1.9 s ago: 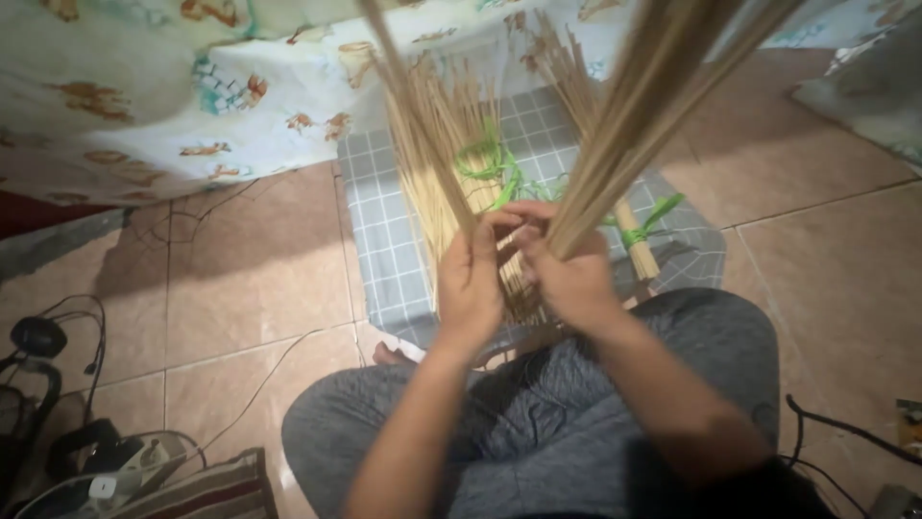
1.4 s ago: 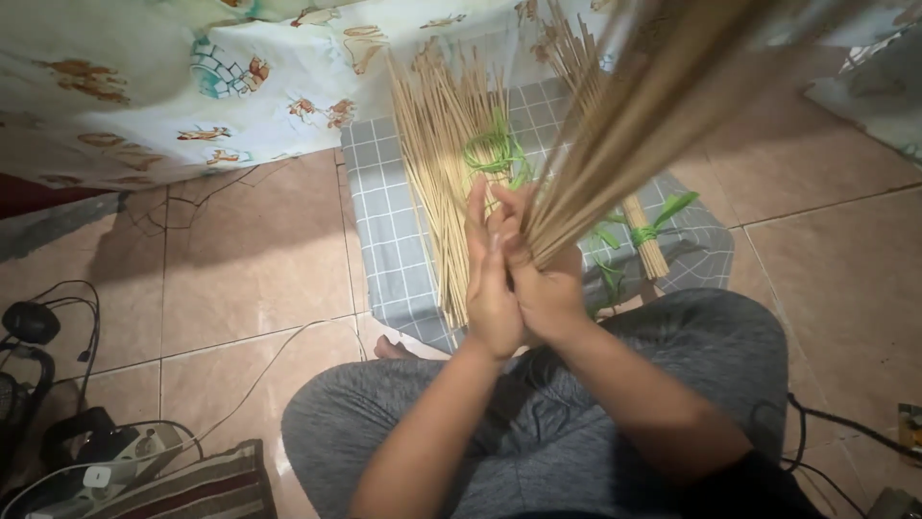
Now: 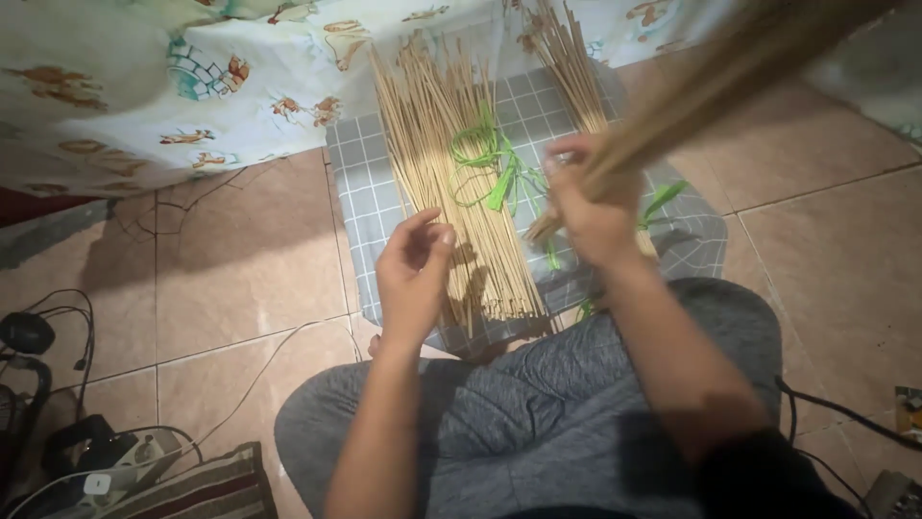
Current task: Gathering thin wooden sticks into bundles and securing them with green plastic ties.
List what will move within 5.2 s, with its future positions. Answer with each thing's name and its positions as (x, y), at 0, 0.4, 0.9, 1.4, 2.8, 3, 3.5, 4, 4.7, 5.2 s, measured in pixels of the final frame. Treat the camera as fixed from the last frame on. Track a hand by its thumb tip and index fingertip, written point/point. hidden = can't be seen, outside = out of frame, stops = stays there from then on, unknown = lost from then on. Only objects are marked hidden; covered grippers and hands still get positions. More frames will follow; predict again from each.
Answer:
bundle of thin wooden sticks: (691, 101) (615, 87) (644, 94) (629, 118) (271, 182) (322, 163) (326, 288) (353, 298) (444, 280) (295, 300)
green plastic tie: (478, 143) (478, 143) (478, 143) (478, 143) (478, 143) (478, 143) (478, 143) (555, 188) (561, 197) (486, 200)
left hand: (454, 238)/(441, 214) (467, 240)/(461, 220) (512, 264)/(492, 221) (554, 296)/(549, 294) (469, 231)/(500, 235) (487, 261)/(342, 214) (458, 287)/(458, 288) (456, 274)/(453, 249) (535, 250)/(528, 236) (385, 251)/(386, 251)
right hand: (546, 167)/(546, 148) (520, 176)/(521, 166) (527, 184)/(522, 168) (535, 207)/(529, 163) (473, 313)/(491, 304) (512, 284)/(512, 269) (514, 314)/(517, 281) (579, 173)/(582, 163) (618, 142)/(625, 144) (668, 124)/(677, 133)

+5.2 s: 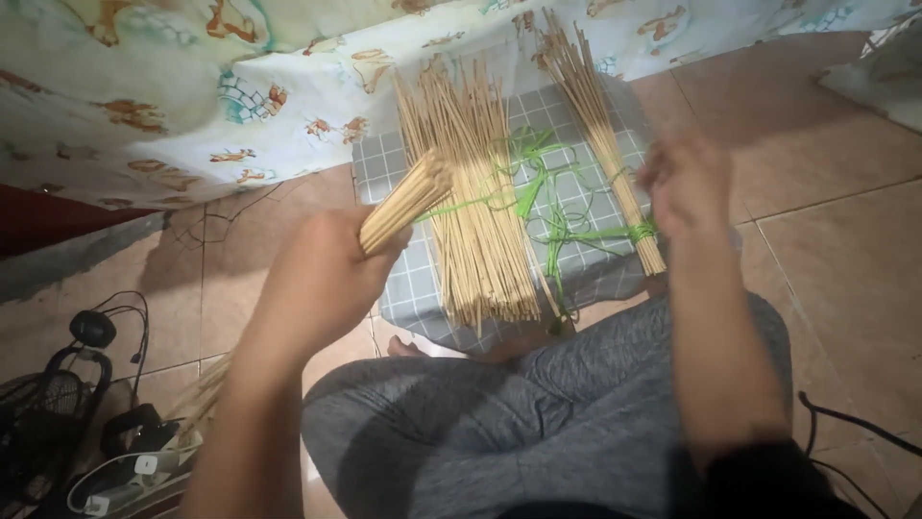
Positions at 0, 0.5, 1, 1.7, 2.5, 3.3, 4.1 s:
bundle of thin wooden sticks: (310, 288) (355, 294) (398, 302) (268, 335) (301, 377) (269, 325) (324, 357)
green plastic tie: (483, 202) (481, 234) (489, 181) (438, 246) (433, 254) (513, 297) (471, 271)
left hand: (389, 246)/(392, 248) (437, 254)/(444, 253) (512, 277)/(485, 247) (470, 277)/(448, 230) (451, 292)/(435, 294) (459, 276)/(450, 279) (447, 287)/(443, 302)
right hand: (668, 130)/(676, 139) (476, 258)/(479, 240) (527, 204)/(524, 200) (529, 277)/(515, 271) (479, 273)/(463, 274) (504, 180)/(506, 177) (506, 313)/(490, 300)

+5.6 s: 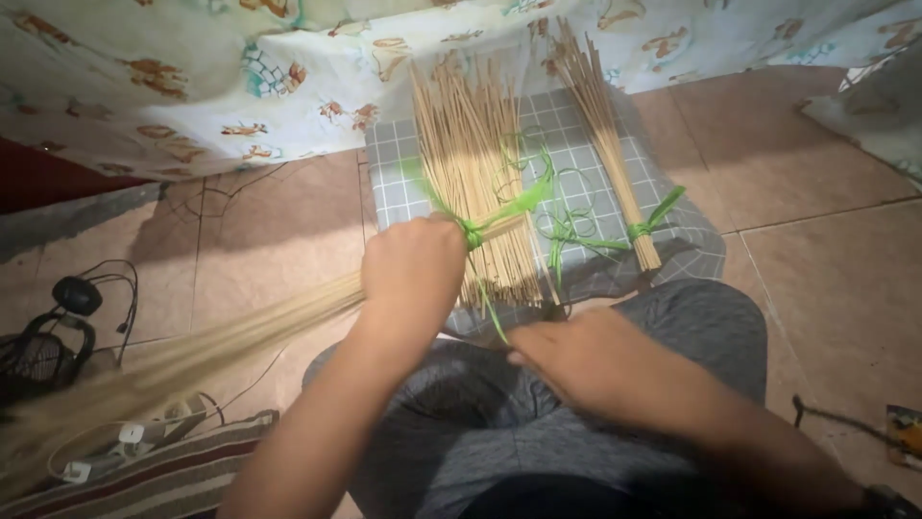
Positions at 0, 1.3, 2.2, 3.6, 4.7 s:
bundle of thin wooden sticks: (288, 317) (296, 321) (326, 352) (477, 339) (477, 343)
green plastic tie: (474, 235) (476, 254) (517, 299) (497, 241) (517, 238)
left hand: (435, 234)/(434, 245) (439, 251)/(434, 258) (473, 292)/(475, 279) (494, 235)/(501, 229) (515, 251)/(515, 239)
right hand: (520, 355)/(523, 354) (536, 363)/(525, 358) (558, 288)/(546, 285) (506, 257)/(512, 246) (523, 247)/(528, 210)

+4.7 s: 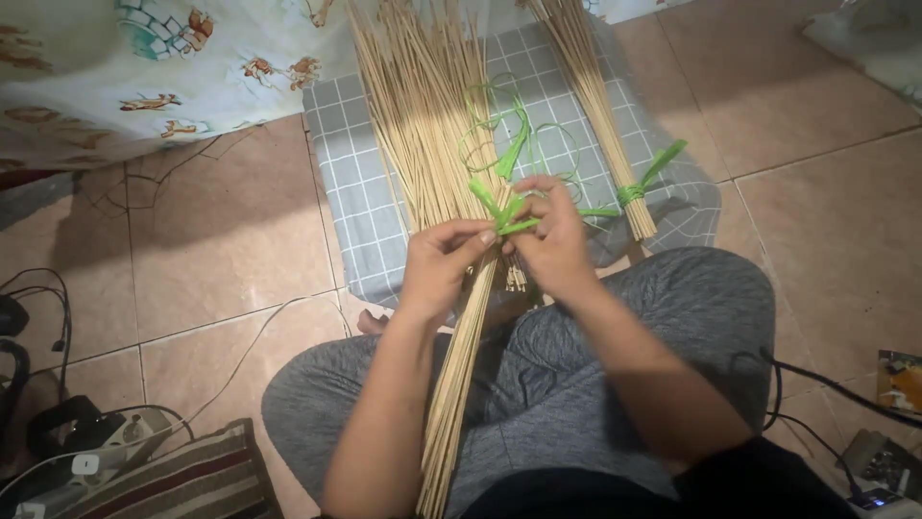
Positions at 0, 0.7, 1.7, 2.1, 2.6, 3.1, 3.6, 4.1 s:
green plastic tie: (503, 221) (496, 222) (500, 224) (503, 238) (500, 247) stops
left hand: (501, 238)/(500, 223) (498, 226)/(494, 218) (495, 234)/(494, 224) (496, 228)/(504, 221) (489, 247)/(499, 259) (492, 248)/(495, 249) (499, 250)/(503, 246) (474, 232)/(481, 233)
right hand: (510, 231)/(513, 187) (506, 233)/(508, 168) (500, 210)/(498, 213) (504, 209)/(503, 216) (531, 239)/(529, 190) (498, 246)/(501, 245) (498, 257)/(522, 270) (521, 246)/(528, 272)

